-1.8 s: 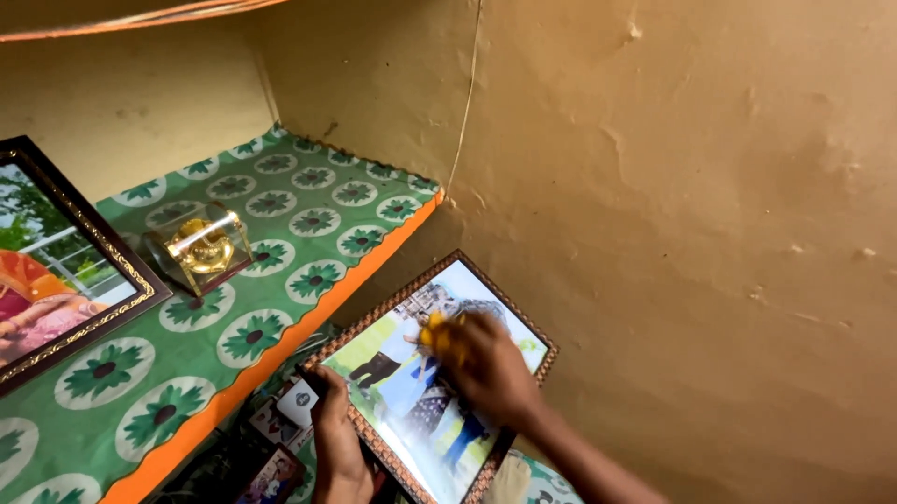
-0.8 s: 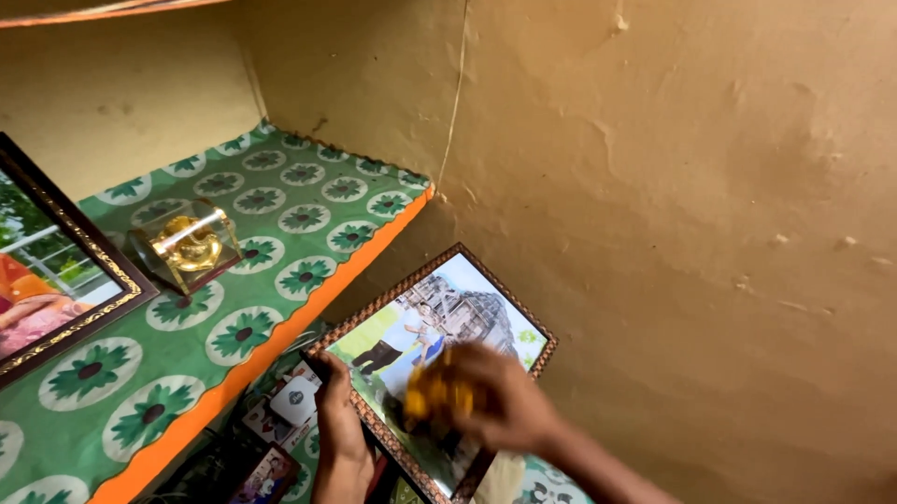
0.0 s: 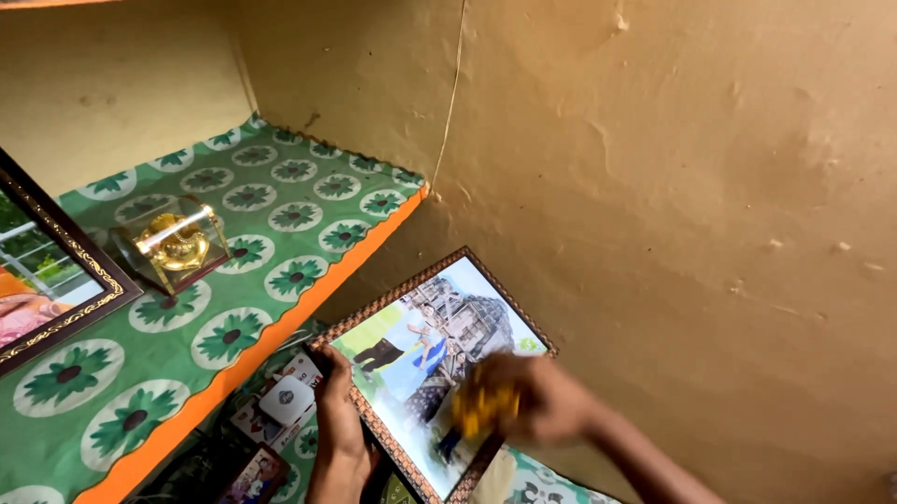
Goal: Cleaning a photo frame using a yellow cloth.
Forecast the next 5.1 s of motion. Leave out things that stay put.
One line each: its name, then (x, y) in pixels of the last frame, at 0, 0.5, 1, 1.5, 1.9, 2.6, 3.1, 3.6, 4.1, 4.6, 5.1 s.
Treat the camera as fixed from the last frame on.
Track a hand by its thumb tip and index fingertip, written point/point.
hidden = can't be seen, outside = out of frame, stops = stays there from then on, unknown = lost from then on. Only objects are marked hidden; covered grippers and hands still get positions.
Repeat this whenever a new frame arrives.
brown-bordered family photo frame: (437, 375) (438, 381) (446, 379) (432, 361) (446, 364) (437, 357) (431, 342) (430, 342) (425, 335) (441, 329) (429, 322)
yellow cloth: (484, 405) (455, 318) (485, 258) (439, 400) (493, 247) (524, 312) (439, 405) (533, 278) (485, 377) (549, 264) (514, 322)
left hand: (331, 350)/(344, 341) (323, 355)/(348, 345) (330, 358)/(349, 350) (328, 343)/(322, 342) (336, 345)/(359, 331) (321, 346)/(330, 349) (322, 347)/(316, 346) (315, 338)/(313, 341) (321, 330)/(319, 333) (326, 330)/(336, 320) (324, 326)/(324, 331)
right hand: (503, 418)/(476, 387) (462, 336)/(455, 309) (495, 280)/(489, 257) (456, 413)/(441, 382) (495, 263)/(497, 236) (525, 333)/(525, 307) (455, 435)/(450, 395) (549, 301)/(526, 280) (516, 410)/(467, 388) (560, 278)/(551, 250) (531, 360)/(491, 342)

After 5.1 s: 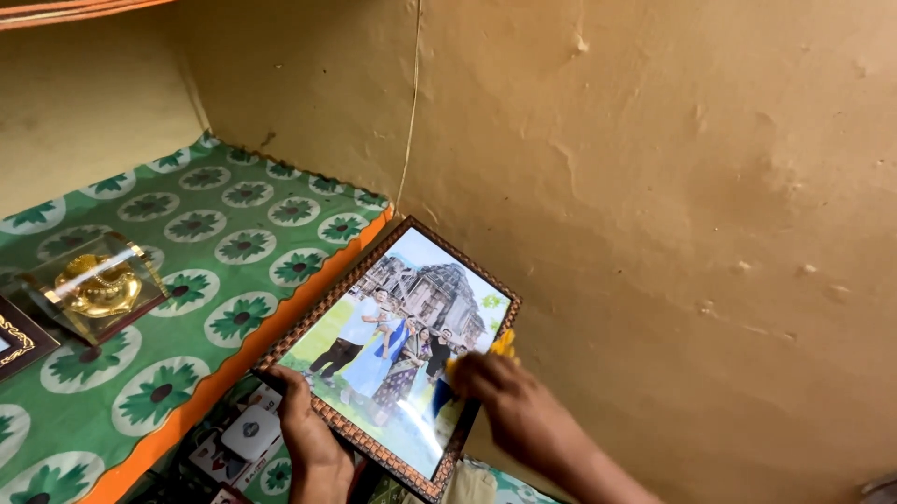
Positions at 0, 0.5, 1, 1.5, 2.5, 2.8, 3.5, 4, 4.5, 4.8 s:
brown-bordered family photo frame: (397, 354) (404, 366) (404, 372) (392, 370) (392, 390) (378, 381) (422, 386) (399, 390) (406, 388) (416, 386)
yellow cloth: (484, 356) (439, 263) (452, 246) (507, 303) (439, 244) (471, 261) (307, 372) (303, 357) (348, 301) (420, 241)
left hand: (279, 368)/(283, 368) (292, 372)/(292, 376) (291, 389)/(290, 384) (273, 395)/(274, 388) (275, 416)/(276, 414) (264, 422)/(262, 411) (310, 406)/(319, 389) (288, 409)/(311, 393) (306, 410)/(316, 407) (308, 410)/(323, 420)
right hand: (502, 396)/(460, 378) (459, 283)/(432, 264) (450, 282)/(432, 261) (514, 321)/(494, 311) (431, 281)/(414, 262) (460, 301)/(443, 281) (343, 390)/(311, 360) (338, 372)/(310, 348) (355, 327)/(332, 306) (418, 256)/(407, 242)

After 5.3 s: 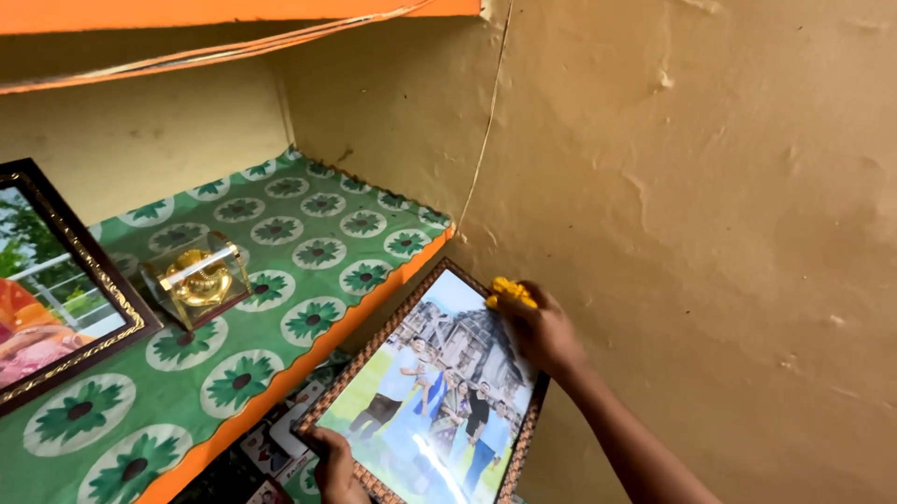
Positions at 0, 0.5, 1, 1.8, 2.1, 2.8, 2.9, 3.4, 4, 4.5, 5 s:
brown-bordered family photo frame: (456, 400) (455, 390) (453, 378) (457, 414) (438, 417) (452, 442) (449, 440) (453, 439) (453, 441) (447, 412) (446, 391)
yellow cloth: (510, 294) (562, 368) (566, 370) (567, 380) (580, 341) (449, 325) (443, 335) (445, 353) (472, 337) (466, 314) (452, 296)
right hand: (511, 317)/(502, 298) (573, 348)/(559, 342) (548, 326)/(532, 326) (543, 342)/(533, 357) (556, 344)/(568, 331) (446, 330)/(446, 320) (445, 333)/(464, 302) (439, 376)/(436, 344) (466, 358)/(466, 325) (466, 345)/(461, 303) (459, 337)/(451, 289)

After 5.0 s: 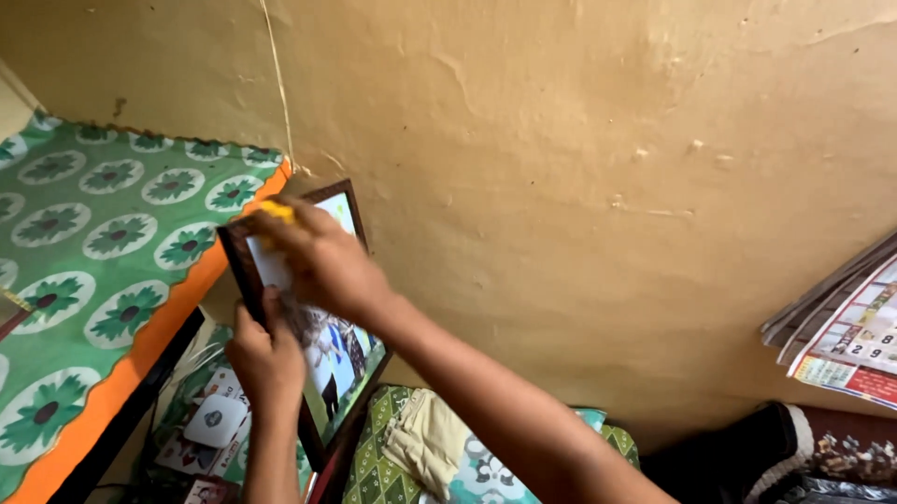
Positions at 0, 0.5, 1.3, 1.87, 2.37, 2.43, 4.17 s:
brown-bordered family photo frame: (314, 315) (325, 319) (337, 331) (342, 326) (339, 326) (341, 327) (325, 348)
yellow cloth: (275, 213) (270, 222) (327, 208) (276, 231) (280, 228) (298, 221) (359, 231)
left hand: (274, 295)/(275, 308) (276, 300)/(274, 308) (293, 322)/(279, 316) (291, 317)/(282, 317) stops
right hand: (304, 256)/(268, 206) (291, 273)/(253, 209) (325, 266)/(294, 214) (302, 279)/(260, 234) (305, 276)/(265, 231) (306, 271)/(266, 227) (340, 268)/(348, 248)

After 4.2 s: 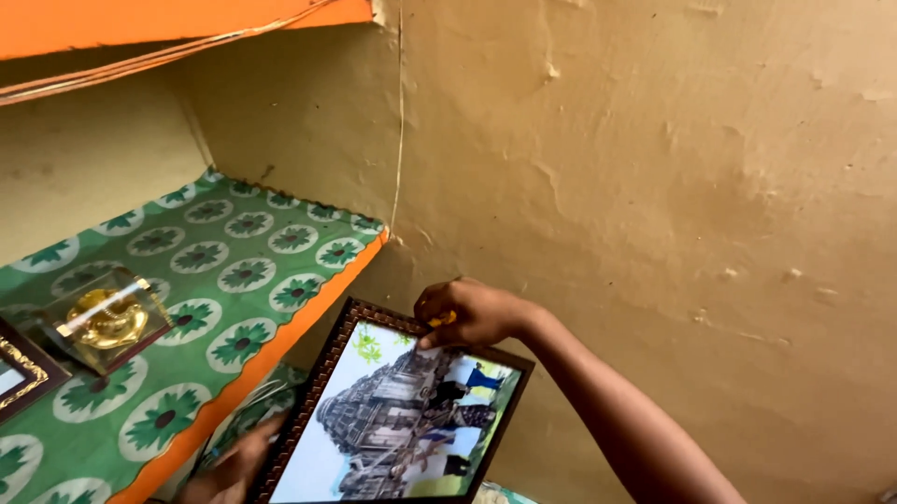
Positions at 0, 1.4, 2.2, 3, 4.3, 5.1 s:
brown-bordered family photo frame: (392, 423) (394, 411) (385, 404) (385, 416) (397, 424) (393, 423)
yellow cloth: (442, 319) (391, 310) (370, 310) (455, 346) (371, 347) (333, 369)
right hand: (421, 351)/(428, 332) (395, 329)/(385, 292) (394, 333)/(386, 297) (448, 339)/(423, 315) (369, 362)/(363, 336) (360, 360)/(344, 338)

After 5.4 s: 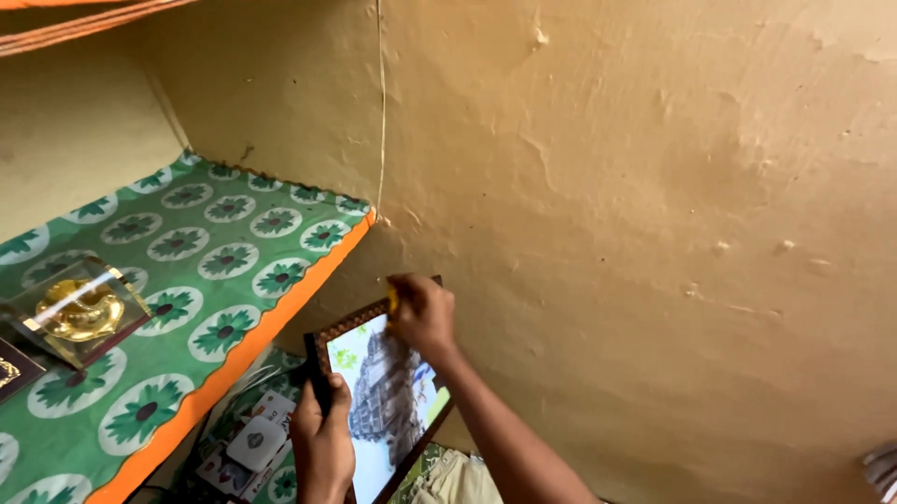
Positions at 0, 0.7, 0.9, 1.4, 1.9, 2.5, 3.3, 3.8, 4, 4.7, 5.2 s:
brown-bordered family photo frame: (383, 392) (369, 384) (356, 383) (365, 394) (367, 389) (368, 400) (388, 402) (382, 403) (375, 401) (363, 407) (341, 400)
yellow cloth: (394, 297) (341, 314) (383, 279) (406, 272) (425, 273) (433, 281) (298, 350) (311, 352) (426, 296) (384, 307) (368, 290)
left hand: (336, 375)/(343, 386) (320, 366)/(321, 374) (313, 367)/(314, 376) (309, 385)/(308, 386) (305, 388)/(307, 390) (293, 401)/(293, 397) (326, 379)/(334, 383) (323, 383)/(330, 381) (303, 390)/(312, 389) (306, 389)/(312, 399) (276, 386)/(284, 406)
right hand: (395, 299)/(383, 282) (362, 297)/(342, 277) (389, 273)/(373, 256) (409, 270)/(395, 254) (430, 271)/(414, 251) (438, 279)/(421, 261) (329, 333)/(306, 311) (331, 333)/(311, 311) (425, 279)/(414, 266) (392, 299)/(374, 284) (380, 290)/(358, 271)

